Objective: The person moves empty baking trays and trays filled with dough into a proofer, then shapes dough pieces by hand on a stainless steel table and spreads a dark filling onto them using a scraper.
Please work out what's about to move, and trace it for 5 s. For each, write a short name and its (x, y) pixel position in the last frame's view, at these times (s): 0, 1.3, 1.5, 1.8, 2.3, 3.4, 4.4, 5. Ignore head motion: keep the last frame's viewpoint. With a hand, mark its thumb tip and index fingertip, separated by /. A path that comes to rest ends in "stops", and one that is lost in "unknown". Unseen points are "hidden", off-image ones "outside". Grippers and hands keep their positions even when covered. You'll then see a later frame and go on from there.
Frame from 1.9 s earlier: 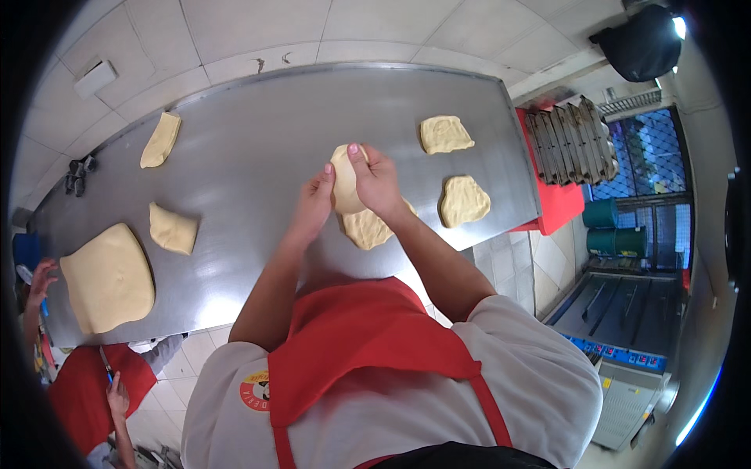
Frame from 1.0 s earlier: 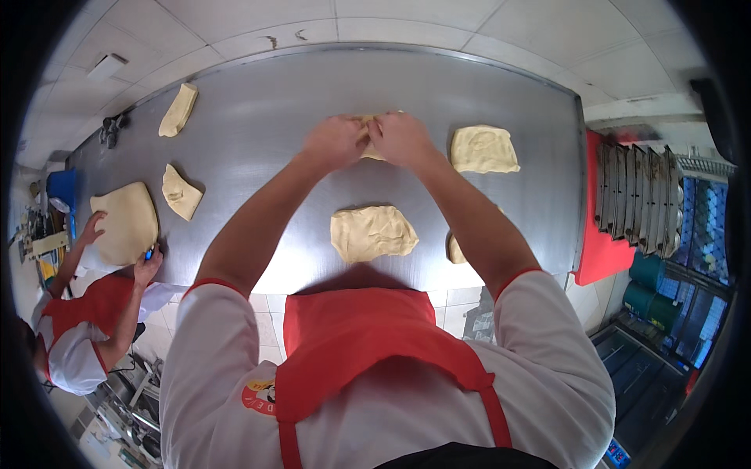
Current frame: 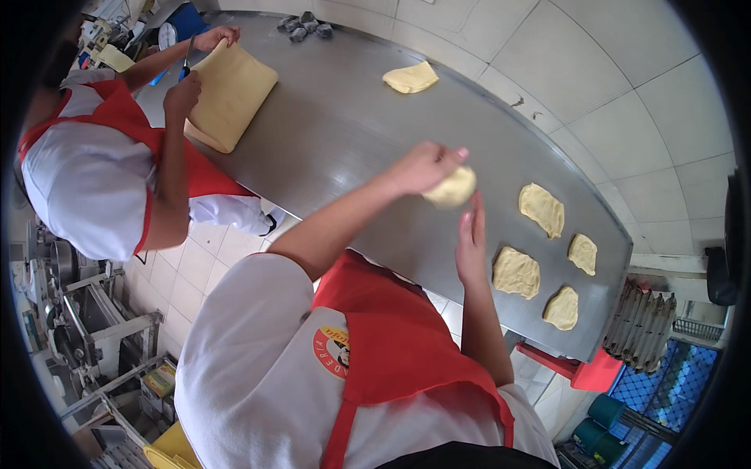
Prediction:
pale yellow dough piece: (451, 186) (444, 230) (439, 224) (440, 226) (441, 223) (433, 223) (430, 222) (443, 227)
left hand: (465, 153)/(444, 172) (414, 241)/(423, 215) (409, 258)/(428, 225) (428, 238)/(441, 213) (404, 267)/(428, 240) (387, 263)/(402, 240) (431, 263)/(455, 240) (444, 212)/(459, 204)
right hand: (467, 216)/(475, 202) (449, 255)/(458, 244) (430, 250)/(443, 232) (438, 243)/(449, 225) (432, 271)/(441, 251) (482, 256)/(480, 253) (473, 351)/(471, 348) (440, 291)/(447, 272)

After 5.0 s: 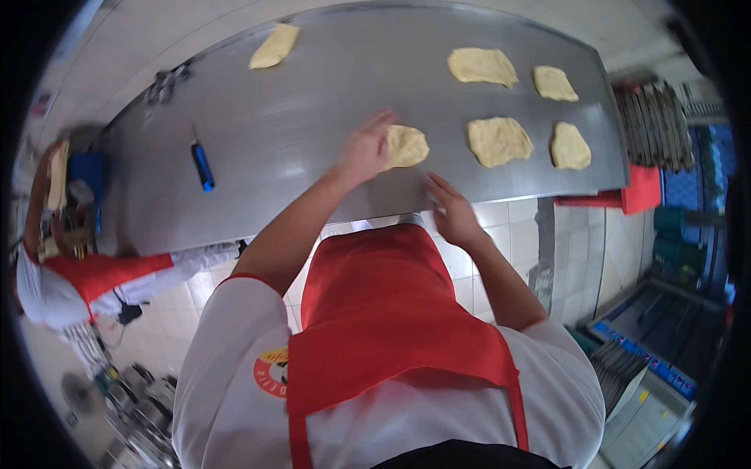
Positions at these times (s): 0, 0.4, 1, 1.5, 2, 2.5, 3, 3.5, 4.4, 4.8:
pale yellow dough piece: (275, 46) (275, 46) (275, 46) (275, 46) (322, 36) (365, 42) (379, 58) stops
left hand: (387, 132)/(396, 117) (395, 171)/(396, 140) (380, 157)/(384, 129) (307, 66)/(299, 50) (313, 19)/(324, 25) (338, 25)/(352, 38) (367, 39)/(373, 48) (385, 93)/(387, 71) (354, 34)/(351, 31) (184, 87)/(170, 90)
right hand: (438, 206)/(433, 184) (405, 188)/(405, 164) (390, 146)/(388, 128) (376, 136)/(378, 127) (371, 68)/(375, 66) (385, 36)/(377, 40) (381, 42)/(386, 45) (397, 79)/(395, 65) (396, 25)/(400, 26) (427, 111)/(430, 101)

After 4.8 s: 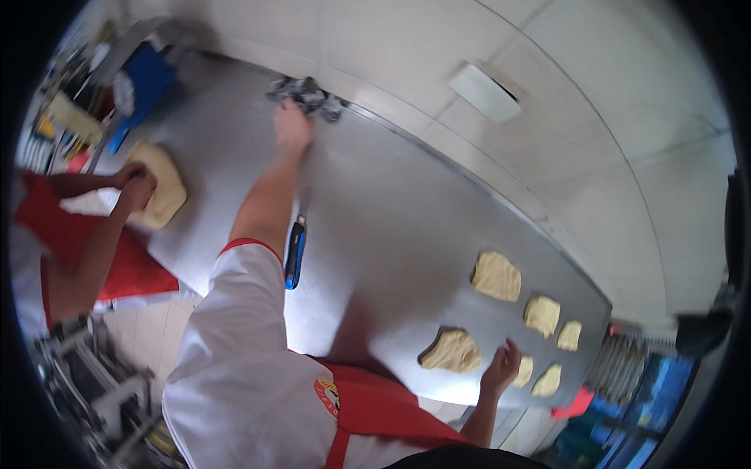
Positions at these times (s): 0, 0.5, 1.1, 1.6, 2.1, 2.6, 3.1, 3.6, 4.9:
dark grey filling lump: hidden (486, 339) (568, 383) (564, 375) (549, 376) stops
left hand: (307, 118)/(290, 104) (494, 312)/(511, 255) (580, 369)/(578, 353) (575, 352)/(576, 353) (536, 387)/(549, 373) (529, 378)/(542, 359) (358, 157)/(343, 139) (352, 112)/(340, 111) (594, 317)/(595, 312)
right hand: (501, 349)/(507, 341) (508, 336)/(535, 287) (583, 387)/(579, 358) (558, 388)/(565, 374) (547, 383)/(555, 374) (527, 387)/(545, 370) (520, 376)/(527, 369) (520, 354)/(527, 345) (594, 345)/(604, 330)

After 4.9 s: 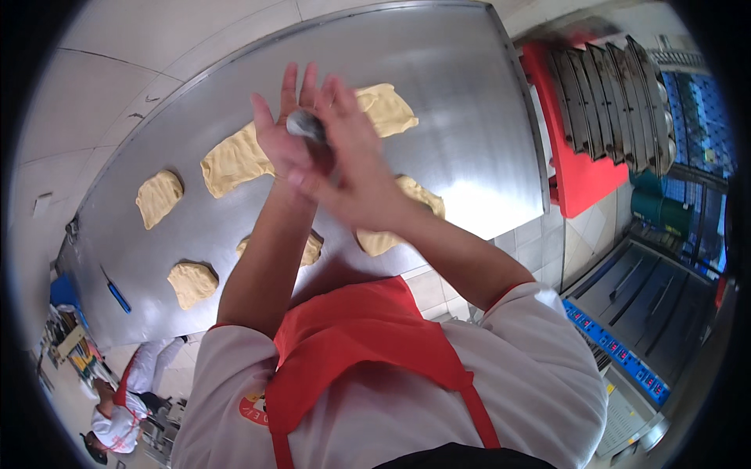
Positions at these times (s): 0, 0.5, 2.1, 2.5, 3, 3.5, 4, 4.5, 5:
dark grey filling lump: (307, 127) (363, 113) stops
dark grey filling lump: hidden hidden (75, 227) (106, 232) (158, 329) (197, 279) (260, 266) (272, 261) (268, 259)
left hand: (263, 100)/(309, 70) (347, 136)/(338, 105) (79, 215)/(77, 235) (109, 226)/(111, 213) (108, 314)/(119, 234) (166, 255)/(181, 223) (254, 273)/(250, 255) (285, 277)/(272, 252) (194, 289)/(179, 272)
right hand: (316, 142)/(339, 80) (385, 118)/(381, 94) (255, 262)/(258, 249) (140, 247)/(133, 222) (140, 332)/(133, 236) (217, 292)/(203, 248) (280, 261)/(274, 245) (296, 282)/(279, 257) (255, 133)/(256, 124)

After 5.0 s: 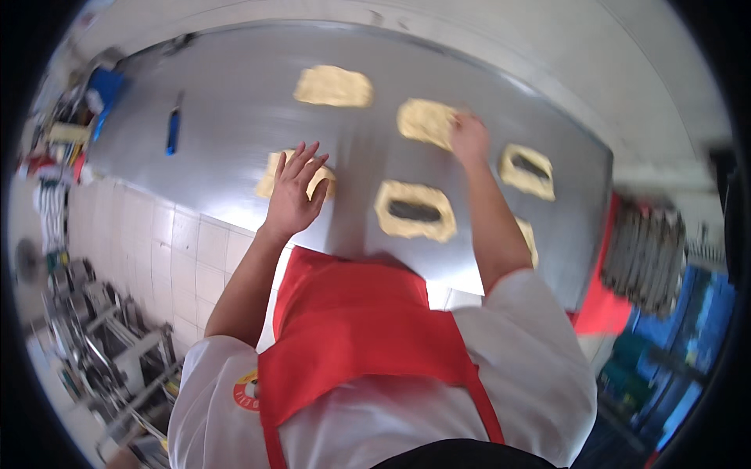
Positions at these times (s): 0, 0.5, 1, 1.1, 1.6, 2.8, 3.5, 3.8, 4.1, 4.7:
dark grey filling lump: hidden (178, 41) (190, 39) (220, 44) (262, 55) (444, 126) (436, 123) (444, 125) stops
dark grey filling lump: hidden hidden hidden hidden hidden hidden hidden (167, 52) (170, 50) (167, 80)
left hand: (321, 182)/(325, 155) (189, 63)/(184, 57) (202, 37)/(195, 37) (234, 52)/(235, 42) (235, 48)/(323, 29) (419, 135)/(428, 110) (283, 72)/(281, 43) (186, 55)/(176, 54) (184, 50)/(172, 49) (169, 79)/(212, 37)
right hand: (456, 121)/(458, 116) (462, 156)/(470, 166) (327, 86)/(328, 80) (290, 60)/(308, 44) (259, 71)/(318, 32) (458, 142)/(462, 123) (428, 143)/(435, 129) (394, 169)/(405, 164) (340, 142)/(350, 130) (179, 89)/(219, 37)

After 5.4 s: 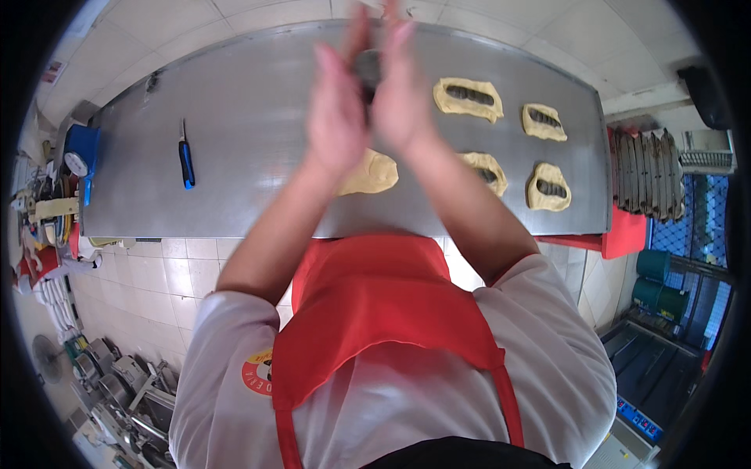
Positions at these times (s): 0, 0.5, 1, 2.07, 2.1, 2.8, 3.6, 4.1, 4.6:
dark grey filling lump: (368, 70) (355, 60) (362, 75) hidden hidden (363, 76) stops
dark grey filling lump: (153, 81) (153, 81) (153, 81) (204, 61) (209, 64) (341, 103) (351, 175) (349, 178) (323, 180)
left hand: (312, 47)/(354, 27) (336, 56)/(340, 49) (356, 105)/(360, 79) (211, 71)/(220, 57) (217, 77)/(229, 56) (315, 77)/(345, 39) (348, 196)/(343, 159) (295, 190)/(281, 162) (177, 280)/(180, 268)
right hand: (409, 24)/(390, 18) (373, 68)/(375, 59) (364, 102)/(368, 77) (241, 45)/(262, 31) (235, 35)/(259, 20) (368, 89)/(371, 26) (358, 192)/(358, 162) (341, 207)/(345, 168) (206, 191)/(221, 184)

